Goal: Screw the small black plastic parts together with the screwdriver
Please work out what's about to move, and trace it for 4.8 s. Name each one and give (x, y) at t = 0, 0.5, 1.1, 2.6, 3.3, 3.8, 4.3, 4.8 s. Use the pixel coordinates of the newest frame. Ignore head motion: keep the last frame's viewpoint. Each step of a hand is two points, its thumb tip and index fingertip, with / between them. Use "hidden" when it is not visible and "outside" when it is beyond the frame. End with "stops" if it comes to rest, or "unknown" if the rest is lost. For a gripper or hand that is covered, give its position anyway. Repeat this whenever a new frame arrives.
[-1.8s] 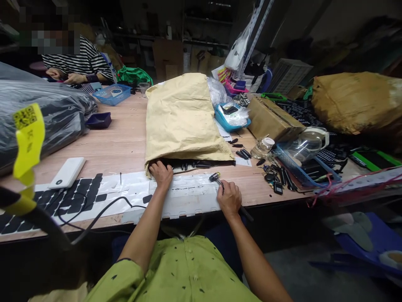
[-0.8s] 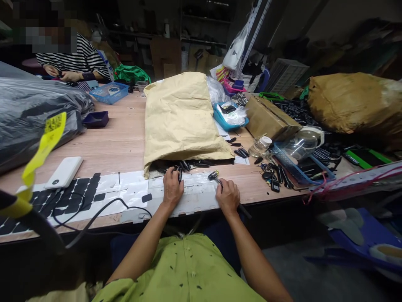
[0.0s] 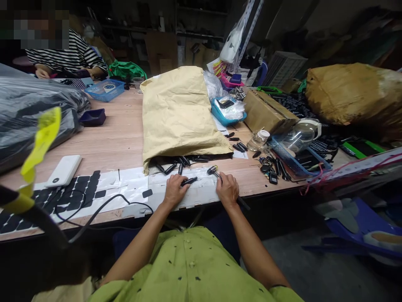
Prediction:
small hammer with yellow-green head: (222, 180) (213, 193) (209, 193) (214, 195) (211, 196) (227, 182) stops
small black plastic part: (189, 181) (191, 184) (192, 185) (193, 186) (193, 185) (196, 184) (191, 225) hidden
left hand: (186, 184)/(188, 180) (190, 187)/(192, 183) (192, 187)/(193, 183) (191, 190)/(194, 185) (193, 189)/(195, 185) (192, 184)/(193, 184) (188, 220)/(188, 228) (187, 191)/(183, 201)
right hand: (220, 179)/(218, 173) (209, 191)/(206, 187) (206, 191)/(200, 184) (209, 192)/(204, 187) (206, 192)/(200, 187) (225, 180)/(222, 174) stops

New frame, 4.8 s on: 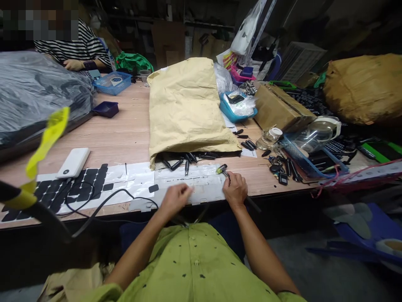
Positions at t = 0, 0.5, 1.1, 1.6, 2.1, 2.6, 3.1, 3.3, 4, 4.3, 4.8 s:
small hammer with yellow-green head: (231, 180) (230, 180) (231, 179) (218, 191) (216, 191) (227, 179) stops
small black plastic part: (166, 164) (166, 164) (194, 182) (195, 183) (195, 184) (195, 183) (195, 181) (196, 186) hidden hidden hidden
small black plastic part: (177, 165) (177, 165) (177, 165) (177, 165) (177, 165) (177, 165) (177, 165) (177, 165) (177, 165) (177, 164) (194, 181)
left hand: (192, 187)/(188, 197) (168, 165)/(164, 162) (193, 185)/(193, 181) (194, 186)/(195, 182) (195, 186)/(196, 183) (195, 184)/(196, 182) (191, 178)/(191, 186) (192, 185)/(192, 194) (198, 216)/(199, 216) (175, 166)/(175, 164) (189, 184)/(191, 180)
right hand: (228, 179)/(225, 172) (228, 178)/(225, 173) (228, 178)/(225, 172) (214, 187)/(207, 180) (212, 188)/(204, 180) (225, 177)/(218, 171) stops

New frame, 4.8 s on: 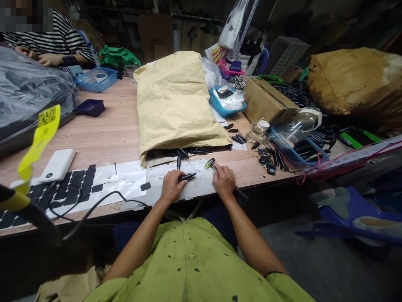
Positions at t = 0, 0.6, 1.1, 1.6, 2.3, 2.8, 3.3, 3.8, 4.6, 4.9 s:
small hammer with yellow-green head: (219, 174) (213, 179) (206, 187) (206, 186) (222, 173) (221, 173) (221, 172) (220, 173) (208, 183) (206, 185)
small black plastic part: (178, 163) (178, 163) (178, 163) (178, 163) (178, 163) (178, 163) (178, 163) (185, 177) stops
left hand: (183, 180)/(184, 176) (186, 181)/(187, 177) (188, 180)/(188, 177) (188, 181)/(189, 178) (187, 183)/(189, 186) (180, 210)/(182, 205) (182, 165)/(177, 163) (186, 180)/(186, 177) (188, 180)/(189, 177) (189, 179)/(189, 177)
right hand: (217, 171)/(213, 165) (210, 176)/(204, 171) (204, 182)/(196, 177) (202, 181)/(194, 175) (219, 171)/(215, 165) (218, 171)/(214, 165) (218, 171)/(214, 164) (218, 171)/(214, 165) (204, 180)/(197, 174) (202, 180)/(194, 175)

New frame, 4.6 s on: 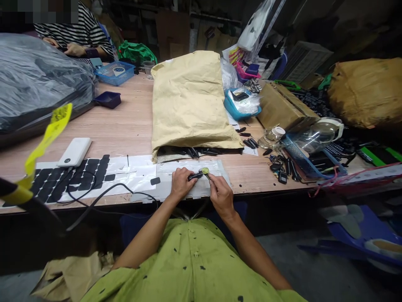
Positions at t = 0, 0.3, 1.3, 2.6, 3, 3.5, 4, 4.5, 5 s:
small hammer with yellow-green head: (215, 185) (212, 186) (229, 174) (227, 174) (229, 175) (216, 187) (210, 188) (230, 177) (228, 176)
left hand: (194, 179)/(195, 176) (195, 179)/(195, 176) (188, 209)/(189, 211) (194, 178)/(194, 176) (194, 178)/(194, 176) (195, 177)/(196, 175) (195, 178)/(197, 176) (194, 175)/(196, 174) (198, 213)/(202, 215)
right hand: (211, 181)/(204, 174) (209, 181)/(201, 175) (227, 171)/(224, 165) (225, 172)/(222, 165) (226, 172)/(221, 166) (213, 183)/(206, 176) (206, 184)/(199, 178) (228, 173)/(224, 167) (226, 174)/(222, 167)

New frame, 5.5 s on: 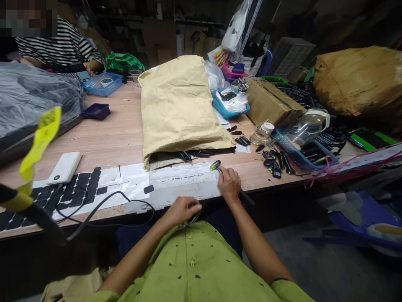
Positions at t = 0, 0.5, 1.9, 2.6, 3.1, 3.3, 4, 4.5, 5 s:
small hammer with yellow-green head: (225, 176) (223, 176) (211, 189) (227, 174) (225, 175) stops
small black plastic part: (184, 157) (183, 155) (191, 180) (192, 180) (196, 188) hidden hidden hidden hidden
small black plastic part: hidden hidden hidden hidden hidden (183, 158) (183, 158) (183, 163) (190, 178)
left hand: (199, 205)/(198, 210) (186, 157)/(183, 158) (191, 183)/(192, 180) (191, 181)/(193, 180) (193, 188)/(194, 191) (199, 218)/(196, 219) (182, 156)/(182, 164) (184, 166)/(182, 167) (189, 180)/(191, 177)
right hand: (222, 173)/(218, 168) (221, 174)/(217, 168) (208, 183)/(200, 178) (224, 171)/(220, 166) (222, 172)/(219, 166) (222, 172)/(219, 166) (222, 172)/(218, 166) stops

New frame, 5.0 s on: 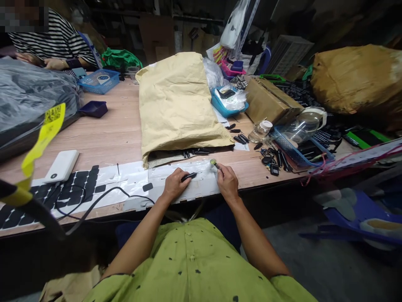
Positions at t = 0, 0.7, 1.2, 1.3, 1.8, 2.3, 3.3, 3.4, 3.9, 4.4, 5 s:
small hammer with yellow-green head: (222, 173) (210, 184) (218, 174) (224, 171) (224, 172) (223, 172) (222, 172) (222, 172) (224, 172) (211, 186) (208, 186)
small black plastic part: (189, 176) (191, 177) (190, 176) (191, 175) (193, 184) hidden hidden hidden hidden hidden hidden
small black plastic part: hidden hidden hidden hidden (186, 155) (186, 155) (186, 176) (187, 177) stops
left hand: (188, 177)/(189, 175) (190, 179)/(192, 176) (189, 179)/(191, 176) (189, 177)/(191, 176) (189, 185)/(192, 187) (190, 212)/(190, 213) (181, 181)/(184, 179) (182, 182)/(184, 179) (187, 179)/(188, 176) (189, 180)/(190, 177) (190, 180)/(191, 177)
right hand: (219, 171)/(214, 164) (205, 180)/(198, 174) (215, 171)/(209, 166) (221, 169)/(216, 164) (221, 169)/(218, 163) (220, 169)/(218, 163) (220, 169)/(217, 164) (220, 169)/(217, 164) (221, 169)/(217, 164) (207, 182)/(200, 176) (204, 181)/(197, 176)

